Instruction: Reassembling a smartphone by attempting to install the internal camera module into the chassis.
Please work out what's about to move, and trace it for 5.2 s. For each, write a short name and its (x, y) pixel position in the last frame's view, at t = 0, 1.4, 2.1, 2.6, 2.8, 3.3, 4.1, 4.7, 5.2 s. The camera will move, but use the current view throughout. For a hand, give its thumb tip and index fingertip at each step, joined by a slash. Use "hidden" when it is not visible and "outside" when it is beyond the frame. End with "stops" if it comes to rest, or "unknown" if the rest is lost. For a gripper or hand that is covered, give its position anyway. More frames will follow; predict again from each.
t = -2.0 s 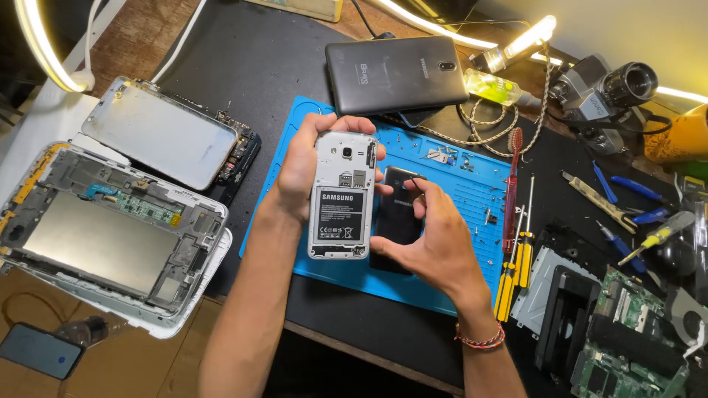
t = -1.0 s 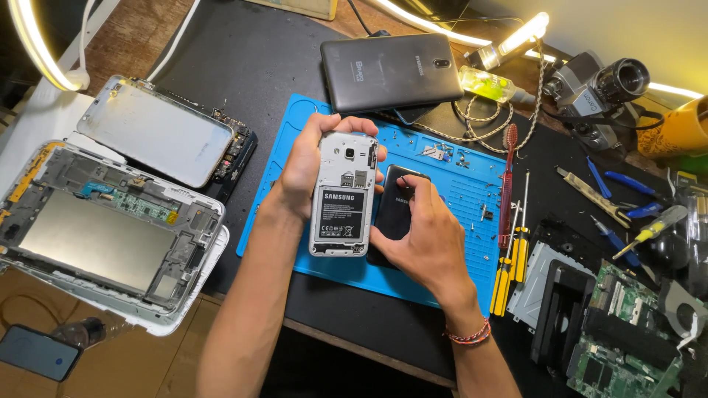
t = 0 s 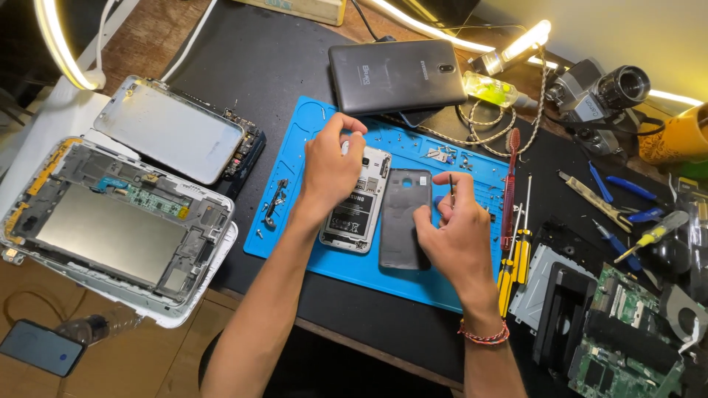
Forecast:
white Samsung phone with exposed battery: (357, 201) (351, 214) stops
small precision screwdriver with silver cap: (451, 188) (411, 160) (401, 168) (398, 172) (398, 171) (398, 170) (396, 169) (403, 171) (409, 166)
left hand: (361, 138)/(367, 135) (386, 183)/(391, 183) (381, 186)/(387, 190) (393, 186)/(383, 191) (394, 187)/(383, 189) (395, 187)/(374, 186) (394, 186)/(382, 184) (398, 186)/(384, 185) (398, 191)/(380, 181)
right hand: (432, 215)/(437, 184) (394, 165)/(400, 171) (391, 171)/(392, 179) (395, 176)/(389, 178) (392, 182)/(390, 175) (384, 175)/(420, 185) (399, 177)/(411, 177) (389, 179)/(396, 166) (393, 174)/(396, 165)

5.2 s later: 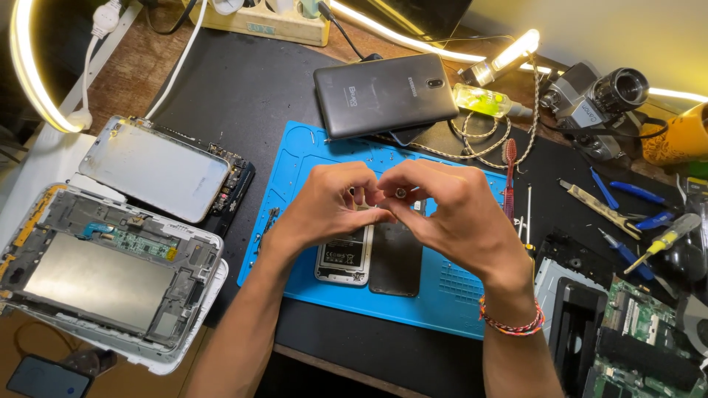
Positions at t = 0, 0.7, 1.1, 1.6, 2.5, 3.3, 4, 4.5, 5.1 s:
small precision screwdriver with silver cap: (397, 195) (394, 191) (396, 189) (398, 192) (394, 167) (383, 158) (384, 156) (385, 162) (384, 156)
left hand: (391, 215)/(371, 206) (385, 208)/(381, 206) (388, 209)/(380, 205) (394, 222)/(386, 210) (386, 191)/(390, 180) (380, 180)/(382, 169) (381, 173)/(382, 169) (384, 169)/(370, 176) (382, 170)/(381, 170)
right hand: (381, 203)/(383, 195) (378, 200)/(381, 188) (382, 197)/(383, 189) (395, 196)/(395, 192) (380, 175)/(388, 155) (379, 161)/(383, 151) (382, 155)/(377, 154) (384, 156)/(380, 157) (377, 163)/(377, 143)

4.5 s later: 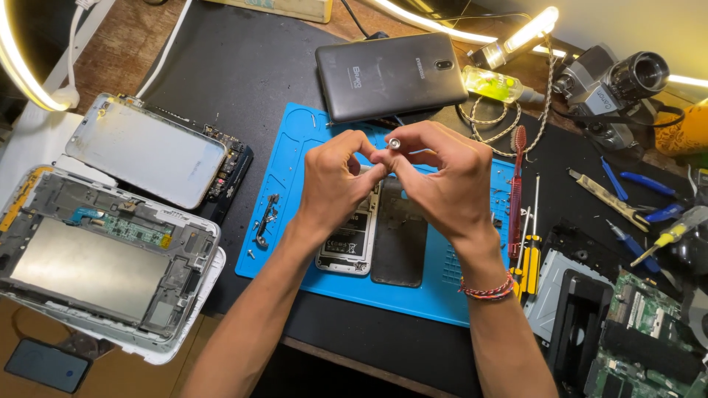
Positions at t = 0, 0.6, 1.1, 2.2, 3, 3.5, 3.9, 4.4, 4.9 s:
small precision screwdriver with silver cap: (393, 147) (391, 141) (399, 144) (399, 145) (393, 151) (393, 152) (391, 151) (395, 150) (410, 150)
left hand: (390, 155)/(375, 162) (388, 156)/(387, 156) (391, 160)/(386, 155) (391, 159)/(385, 157) (357, 162)/(378, 153) (357, 164)/(378, 153) (361, 168)/(380, 159) (370, 169)/(374, 167) (368, 174)/(368, 171)
right hand: (391, 141)/(387, 142) (383, 149)/(384, 127) (385, 144)/(391, 124) (392, 150)/(396, 122) (395, 149)/(394, 129) (396, 150)/(395, 130) (391, 148)/(386, 132) (400, 146)/(393, 124) (412, 145)/(406, 129)

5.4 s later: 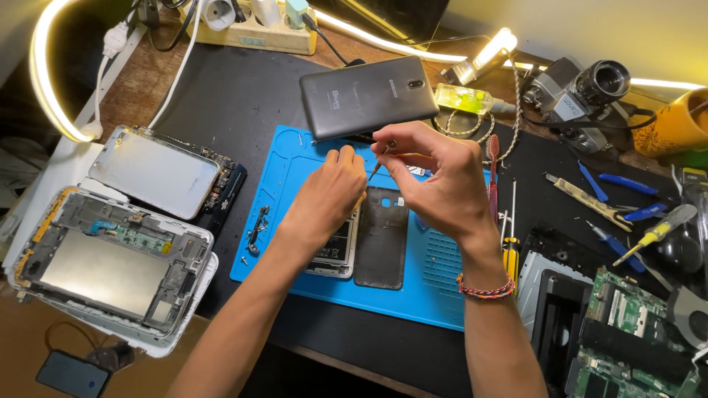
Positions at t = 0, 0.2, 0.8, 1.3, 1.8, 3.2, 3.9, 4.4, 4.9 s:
small precision screwdriver with silver cap: (382, 159) (384, 159) (381, 162) (382, 163) (387, 159) (335, 163) (330, 167) stops
left hand: (357, 189)/(346, 178) (353, 180)/(343, 181) (344, 192)/(346, 191) (352, 199)/(347, 195) (356, 165)/(351, 171) (334, 180)/(334, 178) (336, 181)/(335, 182) (336, 182)/(332, 183) (345, 181)/(334, 183)
right hand: (382, 154)/(373, 141) (384, 155)/(376, 142) (381, 158)/(372, 146) (383, 159)/(373, 145) (390, 157)/(381, 140) (332, 165)/(328, 152) (326, 167)/(317, 163) (330, 168)/(331, 164) (324, 168)/(321, 171)

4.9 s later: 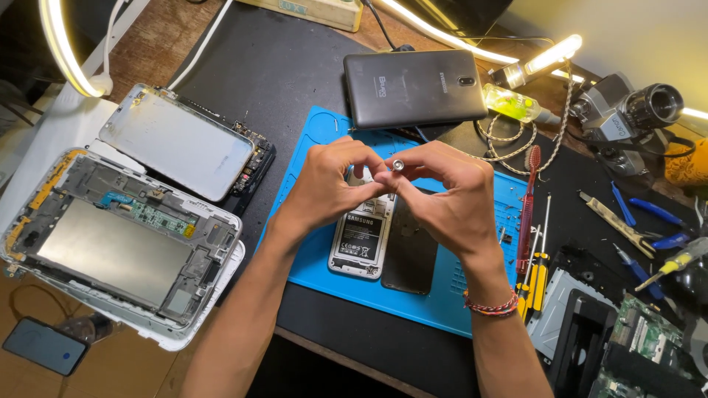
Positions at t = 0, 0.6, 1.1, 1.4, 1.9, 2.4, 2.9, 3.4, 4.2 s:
small precision screwdriver with silver cap: (395, 168) (403, 164) (406, 166) (409, 167) (431, 175) (430, 164) (397, 153) (394, 156) (391, 154)
left hand: (395, 179)/(383, 179) (395, 181)/(386, 179) (399, 187)/(386, 178) (398, 185)/(391, 182) (409, 216)/(405, 200) (411, 206)/(409, 181) (385, 169)/(378, 164) stops
right hand: (385, 164)/(385, 168) (391, 173)/(396, 131) (396, 168)/(399, 136) (399, 168)/(403, 137) (425, 169)/(438, 133) (420, 163)/(439, 133) (380, 156)/(393, 137) (381, 153)/(391, 144) (380, 153)/(380, 137)

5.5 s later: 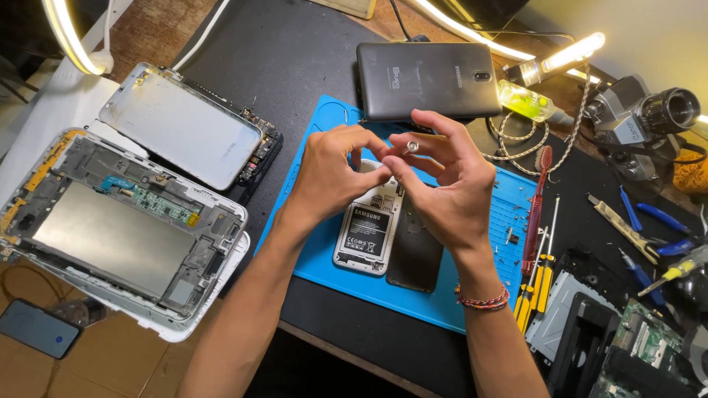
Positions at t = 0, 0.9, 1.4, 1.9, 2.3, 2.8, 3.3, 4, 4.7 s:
small precision screwdriver with silver cap: (407, 151) (433, 160) (453, 155) (405, 148) (392, 141) (388, 141) (389, 142) (392, 147) (398, 144)
left hand: (397, 165)/(388, 160) (405, 197)/(405, 190) (421, 217)/(410, 193) (391, 165)/(389, 156) (382, 151)/(381, 150) stops
right hand: (387, 159)/(414, 116) (425, 151)/(440, 135) (449, 142)/(459, 128) (388, 148)/(393, 139) (376, 142)/(381, 131) (374, 139)/(376, 131) (372, 139)/(372, 131) (373, 146)/(378, 128) (383, 144)/(395, 114)

